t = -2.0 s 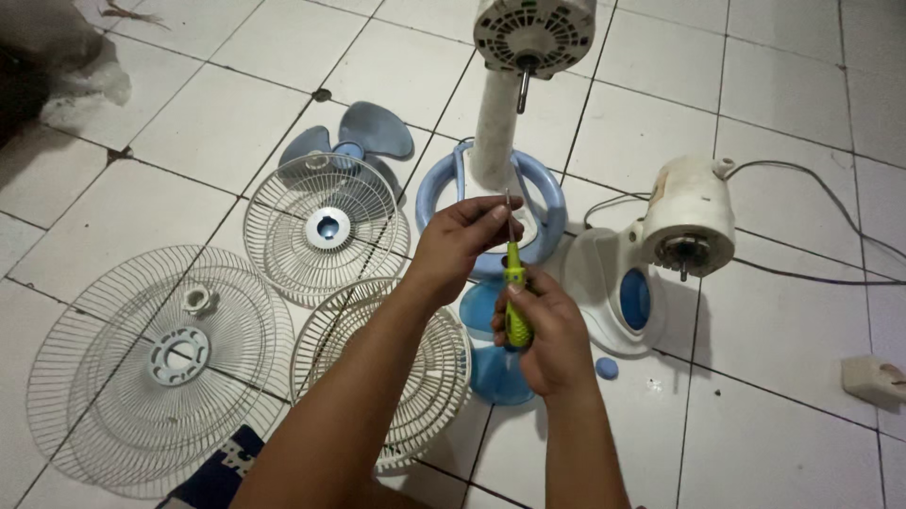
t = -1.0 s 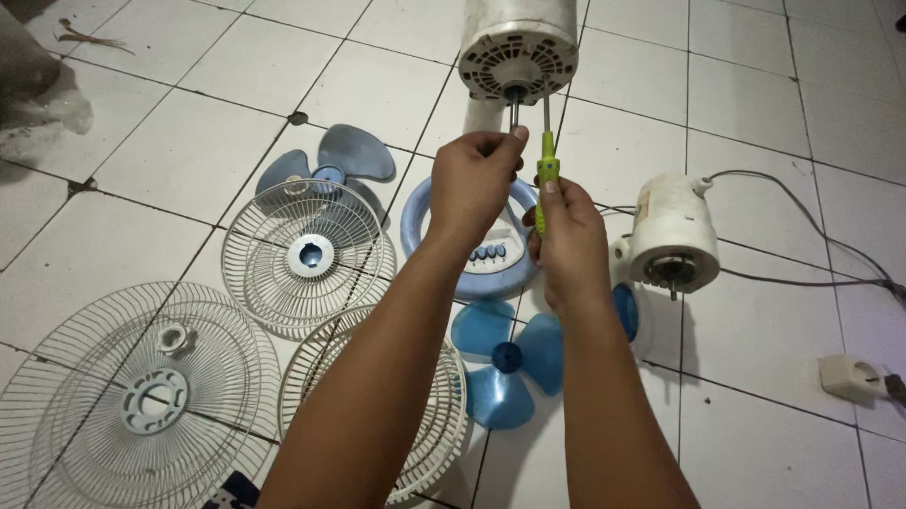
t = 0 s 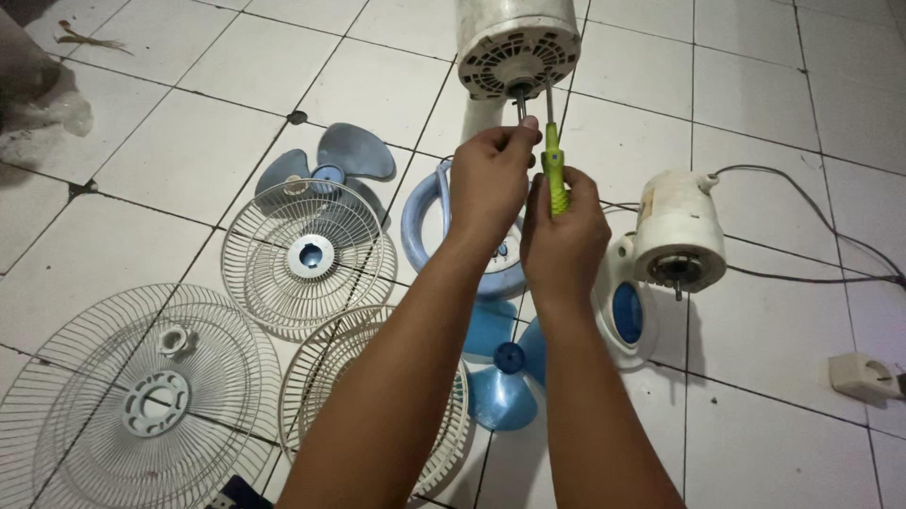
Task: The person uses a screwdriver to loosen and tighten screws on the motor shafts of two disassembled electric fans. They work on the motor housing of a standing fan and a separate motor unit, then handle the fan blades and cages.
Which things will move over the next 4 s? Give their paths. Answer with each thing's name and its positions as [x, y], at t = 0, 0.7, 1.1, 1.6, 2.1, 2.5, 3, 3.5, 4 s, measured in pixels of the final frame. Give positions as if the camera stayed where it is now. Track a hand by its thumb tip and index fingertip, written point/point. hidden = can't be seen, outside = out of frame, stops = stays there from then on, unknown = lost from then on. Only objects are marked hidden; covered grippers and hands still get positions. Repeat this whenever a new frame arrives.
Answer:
left hand: [532, 121]/[536, 142] [525, 116]/[537, 147] [526, 115]/[537, 147] [513, 117]/[527, 149] [520, 119]/[531, 143] [525, 118]/[531, 146] stops
right hand: [543, 177]/[557, 173] [542, 177]/[558, 171] [549, 177]/[567, 171] [540, 174]/[570, 169] [547, 173]/[540, 188] [538, 172]/[563, 181] [545, 170]/[535, 184] [547, 166]/[562, 177] [549, 161]/[552, 179]

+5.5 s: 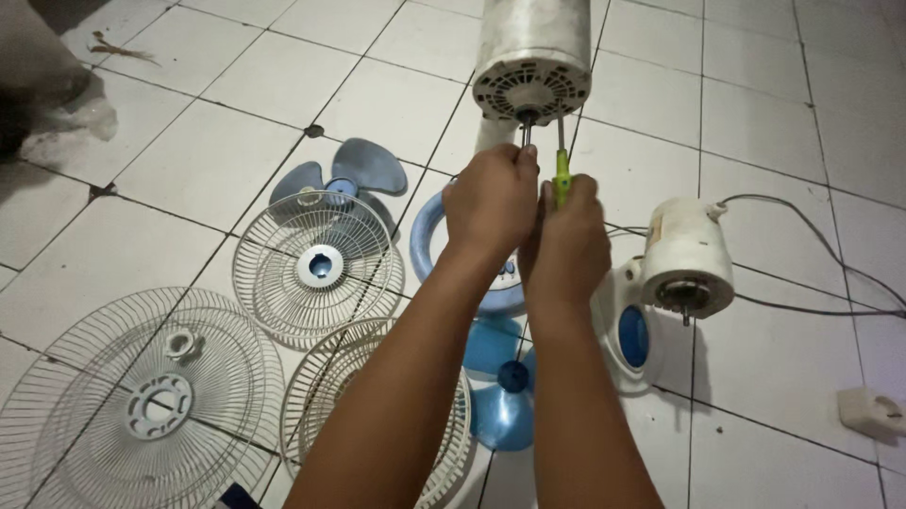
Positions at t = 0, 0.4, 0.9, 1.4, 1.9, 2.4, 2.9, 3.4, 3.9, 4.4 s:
green-handled screwdriver: [562, 174] [557, 173] [556, 176] [556, 176] [553, 176] [551, 185] [554, 180] [549, 187] [551, 178] [555, 181]
right hand: [544, 190]/[568, 198] [547, 181]/[543, 201] [534, 190]/[555, 202] [549, 179]/[548, 189] [555, 186]/[543, 194] [542, 193]/[567, 188] [544, 197]/[569, 192] [553, 188]/[538, 195] [547, 188]/[537, 192] [551, 185]/[550, 201]

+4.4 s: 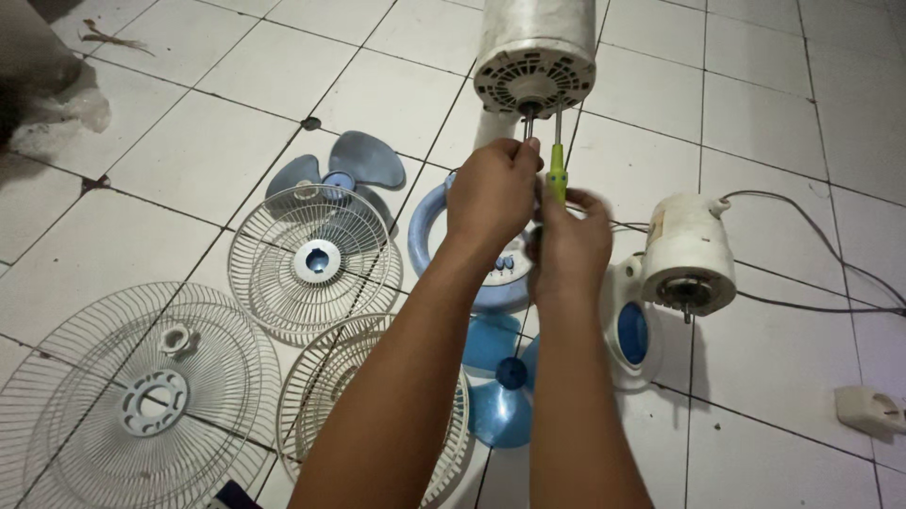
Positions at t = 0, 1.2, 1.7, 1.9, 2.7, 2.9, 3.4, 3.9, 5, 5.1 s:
green-handled screwdriver: [558, 173] [552, 176] [558, 173] [550, 178] [554, 176] [563, 182] [551, 167] [551, 159] [533, 173] [541, 165]
right hand: [554, 177]/[552, 193] [563, 177]/[543, 193] [545, 179]/[571, 187] [558, 179]/[539, 201] [541, 188]/[560, 191] [556, 197]/[547, 203] [548, 186]/[541, 197] [533, 200]/[570, 167] [550, 179]/[533, 194] [546, 173]/[541, 183]

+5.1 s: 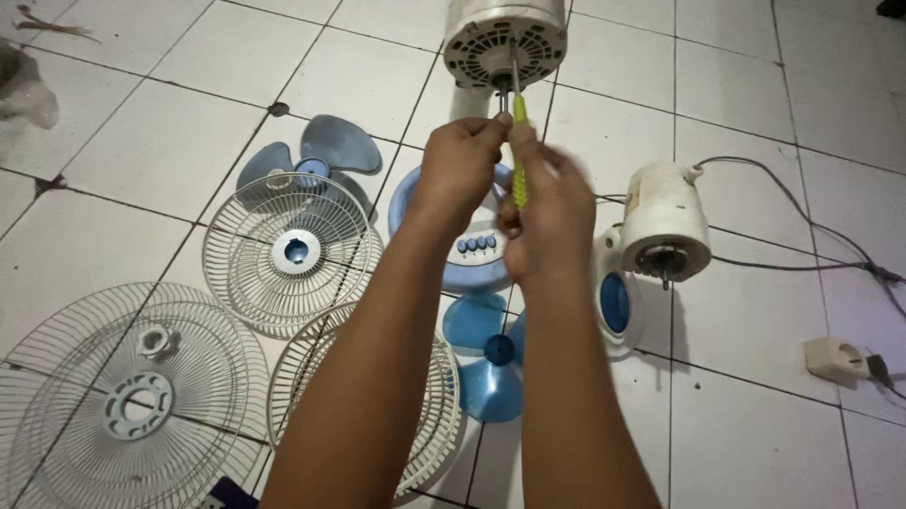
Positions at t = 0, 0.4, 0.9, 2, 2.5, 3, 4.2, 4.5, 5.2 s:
right hand: [525, 135]/[521, 147] [534, 133]/[527, 153] [516, 132]/[516, 141] [527, 127]/[521, 120] [519, 137]/[513, 139] [531, 126]/[502, 133] [531, 133]/[525, 139] [529, 135]/[508, 152] [506, 140]/[514, 152]

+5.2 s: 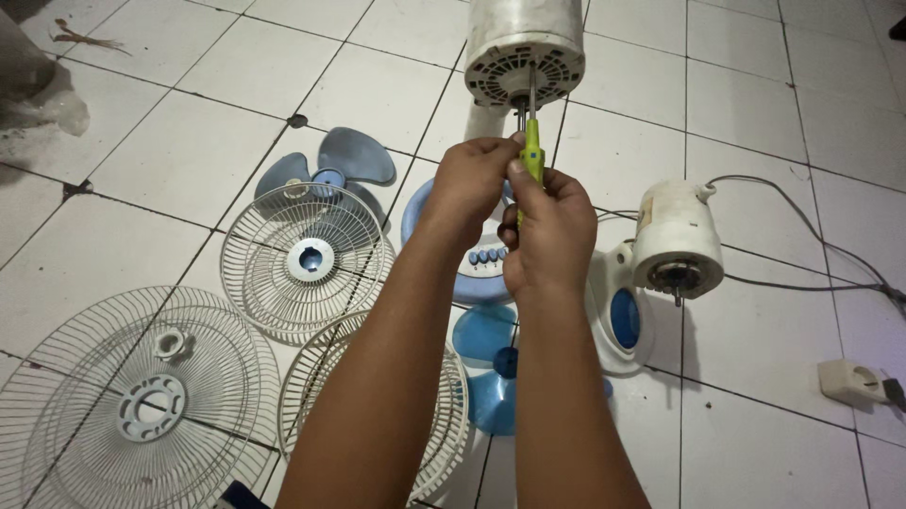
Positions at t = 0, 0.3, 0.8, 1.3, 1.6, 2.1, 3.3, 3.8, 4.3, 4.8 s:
right hand: [520, 160]/[526, 172] [538, 157]/[517, 179] [527, 156]/[524, 173] [523, 166]/[546, 164] [520, 166]/[536, 171] [519, 172]/[541, 171] [532, 163]/[530, 178] [541, 163]/[533, 169] [525, 174]/[543, 169] [528, 156]/[528, 170]

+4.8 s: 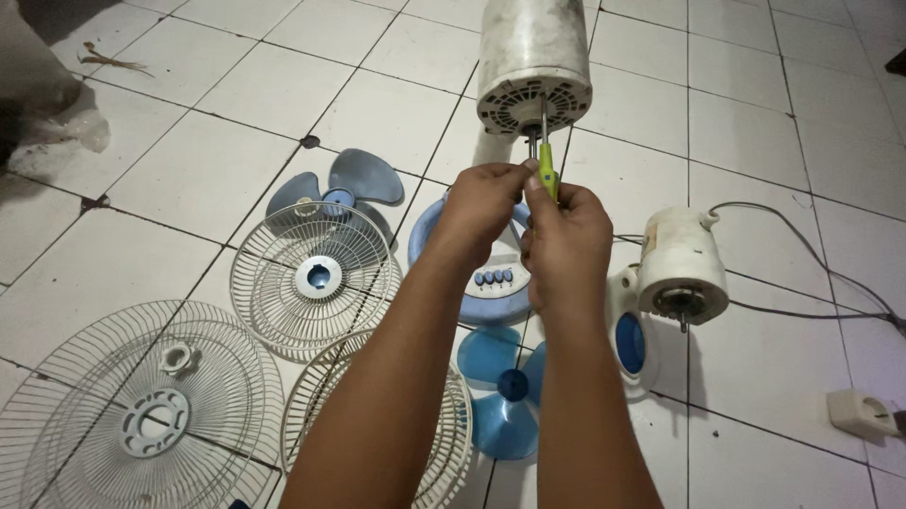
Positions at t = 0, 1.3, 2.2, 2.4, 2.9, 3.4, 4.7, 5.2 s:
green-handled screwdriver: [546, 171] [519, 206] [512, 190] [510, 189] [510, 191] [506, 186] [517, 185] [514, 184]
left hand: [536, 162]/[536, 182] [510, 156]/[524, 176] [510, 159]/[514, 158] [509, 155]/[513, 155] [506, 144]/[515, 163] [520, 52]/[485, 25] [485, 96]/[483, 69] [498, 112]/[483, 77]
right hand: [536, 180]/[536, 193] [513, 235]/[511, 230] [504, 210]/[510, 194] [501, 213]/[511, 193] [496, 216]/[516, 201] [487, 212]/[514, 204] [503, 208]/[525, 203] [504, 211]/[523, 206]

